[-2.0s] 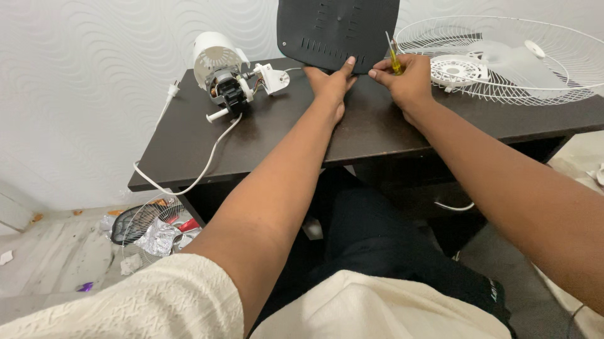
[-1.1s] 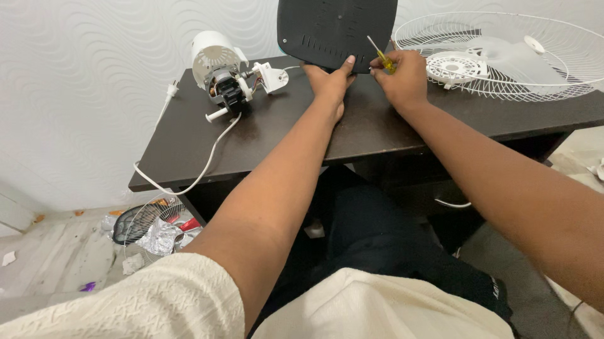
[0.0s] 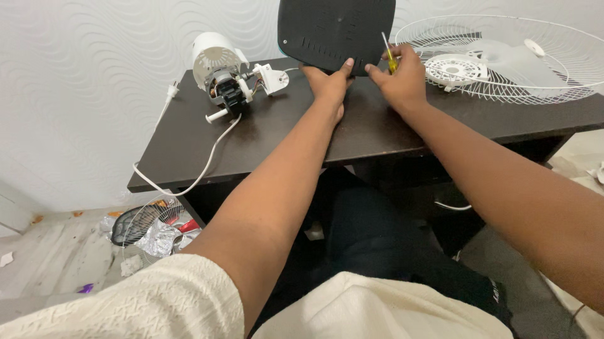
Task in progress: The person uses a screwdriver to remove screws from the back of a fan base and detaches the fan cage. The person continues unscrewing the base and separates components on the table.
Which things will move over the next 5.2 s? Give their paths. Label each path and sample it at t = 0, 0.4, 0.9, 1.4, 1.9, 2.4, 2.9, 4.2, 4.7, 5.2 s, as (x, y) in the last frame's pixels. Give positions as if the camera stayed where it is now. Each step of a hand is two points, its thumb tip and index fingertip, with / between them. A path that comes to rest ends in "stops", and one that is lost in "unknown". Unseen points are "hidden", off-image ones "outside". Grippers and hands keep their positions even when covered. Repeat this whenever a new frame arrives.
yellow screwdriver: (390, 56) (384, 71) (388, 78) (389, 80) (386, 79) (386, 80) (386, 80) (384, 80) stops
left hand: (352, 64)/(310, 54) (348, 65)/(303, 57) (348, 66)/(306, 58) (350, 65)/(304, 58) (348, 67)/(298, 61) (346, 66)/(300, 60) (346, 65)/(296, 61) stops
right hand: (369, 67)/(389, 58) (383, 80)/(388, 68) (381, 77)/(387, 73) (379, 79)/(388, 77) (380, 78)/(391, 80) (378, 74)/(393, 78) (379, 75)/(391, 81) (383, 83)/(401, 71) (385, 81)/(401, 69) (383, 74)/(396, 80)

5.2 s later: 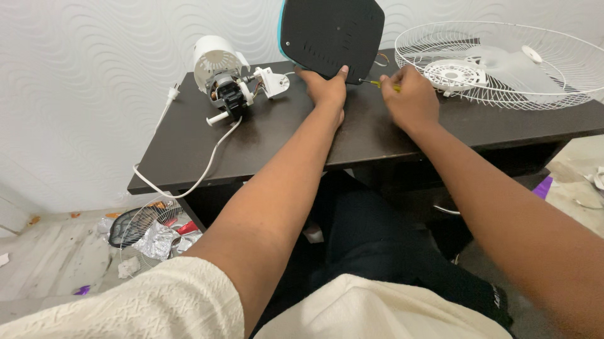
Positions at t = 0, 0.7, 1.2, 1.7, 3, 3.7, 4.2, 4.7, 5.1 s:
yellow screwdriver: (381, 85) (383, 85) (379, 83) (379, 86) (366, 91) (358, 90) (357, 90) (362, 89) (366, 92)
left hand: (345, 73)/(296, 65) (347, 71)/(303, 63) (345, 68)/(312, 61) (338, 60)/(322, 60) (331, 54)/(315, 62) (334, 57)/(316, 64) stops
right hand: (383, 79)/(396, 85) (382, 90)/(398, 77) (379, 83)/(392, 87) (377, 91)/(388, 80) (363, 96)/(377, 87) (360, 92)/(365, 89) (360, 90)/(365, 90) (363, 80)/(366, 96) (368, 81)/(364, 96)

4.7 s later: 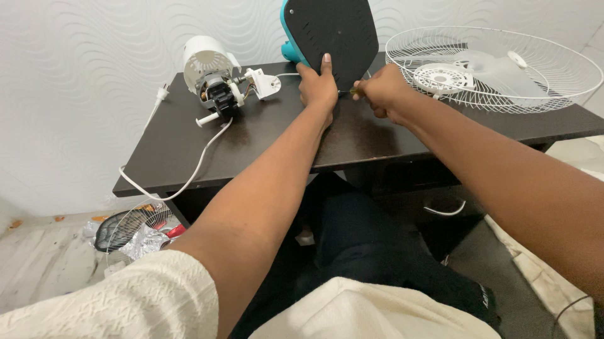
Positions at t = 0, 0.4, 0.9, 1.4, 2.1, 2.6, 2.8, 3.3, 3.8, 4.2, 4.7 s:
black and teal fan base: (329, 34) (330, 35) (324, 33) (314, 33) (327, 39) stops
yellow screwdriver: (354, 91) (357, 94) (358, 84) (363, 74) (368, 71) (383, 64) (389, 65) (492, 51) (488, 71) (495, 53) (433, 48)
round white perforated motor cover: (442, 78) (442, 78) (442, 78) (442, 78) (442, 78) (442, 78) (442, 78) (442, 78) (449, 73) (455, 54) (392, 54)
left hand: (326, 59)/(312, 67) (326, 59)/(311, 68) (323, 56)/(310, 62) (312, 65)/(301, 75) (318, 64)/(310, 74) (345, 79)/(350, 89) (367, 73)/(368, 83) (410, 77)/(404, 72) (406, 76)/(402, 71) (400, 67)/(401, 68) (359, 47)/(388, 67)
right hand: (355, 83)/(358, 98) (359, 83)/(356, 98) (363, 79)/(358, 93) (370, 73)/(364, 86) (374, 71)/(368, 83) (386, 68)/(382, 76) (381, 70)/(386, 77) (478, 64)/(493, 60) (477, 84)/(487, 85) (482, 60)/(481, 68) (423, 58)/(421, 61)

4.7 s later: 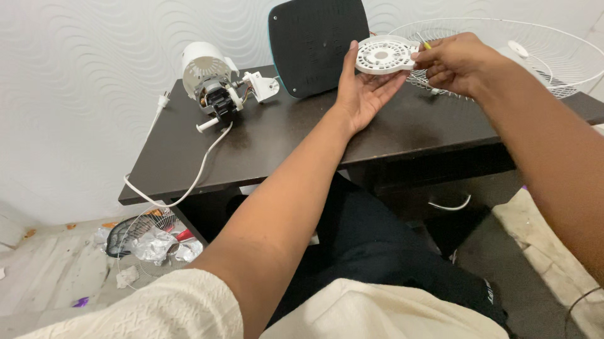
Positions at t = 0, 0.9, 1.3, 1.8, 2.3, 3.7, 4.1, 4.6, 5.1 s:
yellow screwdriver: (427, 45) (411, 48) (397, 59) (395, 59) (393, 59) (422, 35) (415, 45) (436, 34) (494, 49)
round white perforated motor cover: (384, 55) (369, 67) (369, 66) (369, 66) (369, 67) (365, 64) (364, 58) (388, 37) (449, 59)
left hand: (352, 47)/(384, 66) (368, 70)/(373, 73) (367, 72)/(372, 75) (366, 72)/(371, 74) (368, 72)/(372, 74) (361, 68)/(367, 70) (351, 60)/(366, 62) (333, 54)/(368, 60) (358, 67)/(358, 64)
right hand: (417, 56)/(415, 58) (397, 63)/(401, 52) (383, 74)/(390, 66) (384, 75)/(389, 66) (382, 75)/(388, 69) (399, 52)/(404, 52) (394, 54)/(403, 64) (423, 36)/(424, 49) (488, 56)/(486, 65)

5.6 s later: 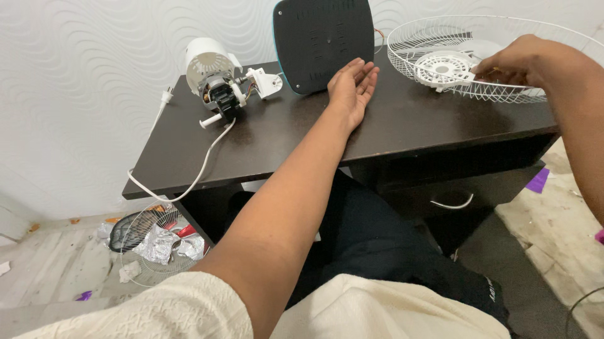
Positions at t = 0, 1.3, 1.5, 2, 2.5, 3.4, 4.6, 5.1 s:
yellow screwdriver: hidden (385, 70) (386, 69) (405, 66) (390, 72) (385, 70) (380, 68) (378, 69)
left hand: (362, 63)/(362, 60) (307, 73)/(295, 77) (293, 60)/(282, 65) (260, 15)/(251, 18) (316, 54)/(283, 47) (317, 58)/(298, 52) (320, 58)/(299, 52) (323, 60)/(303, 54)
right hand: (478, 73)/(491, 76) (368, 73)/(369, 88) (370, 72)/(369, 86) (377, 69)/(383, 65) (372, 84)/(374, 78) (367, 82)/(369, 79) (363, 82)/(369, 80) (366, 86)/(369, 79)

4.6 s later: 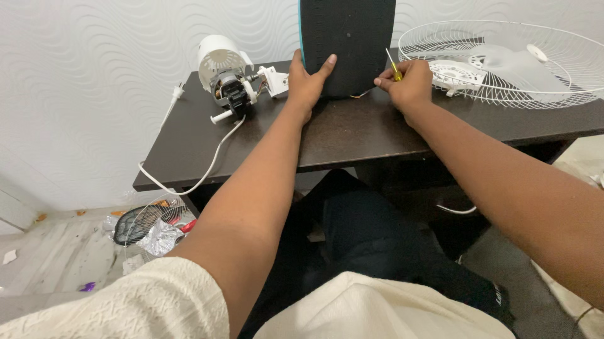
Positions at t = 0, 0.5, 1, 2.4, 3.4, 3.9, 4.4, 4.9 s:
yellow screwdriver: (394, 69) (393, 70) (394, 70) (396, 81) (388, 86) stops
left hand: (335, 57)/(315, 51) (338, 59)/(319, 52) (339, 60)/(314, 55) (328, 58)/(307, 57) (330, 60)/(302, 55) (330, 58)/(298, 53) (329, 59)/(306, 55) (330, 60)/(303, 54)
right hand: (377, 82)/(383, 80) (379, 87)/(383, 79) (380, 88)/(383, 80) (392, 81)/(395, 81) (386, 90)/(400, 82) (386, 88)/(400, 81) (387, 87)/(398, 86) (387, 88)/(399, 86)

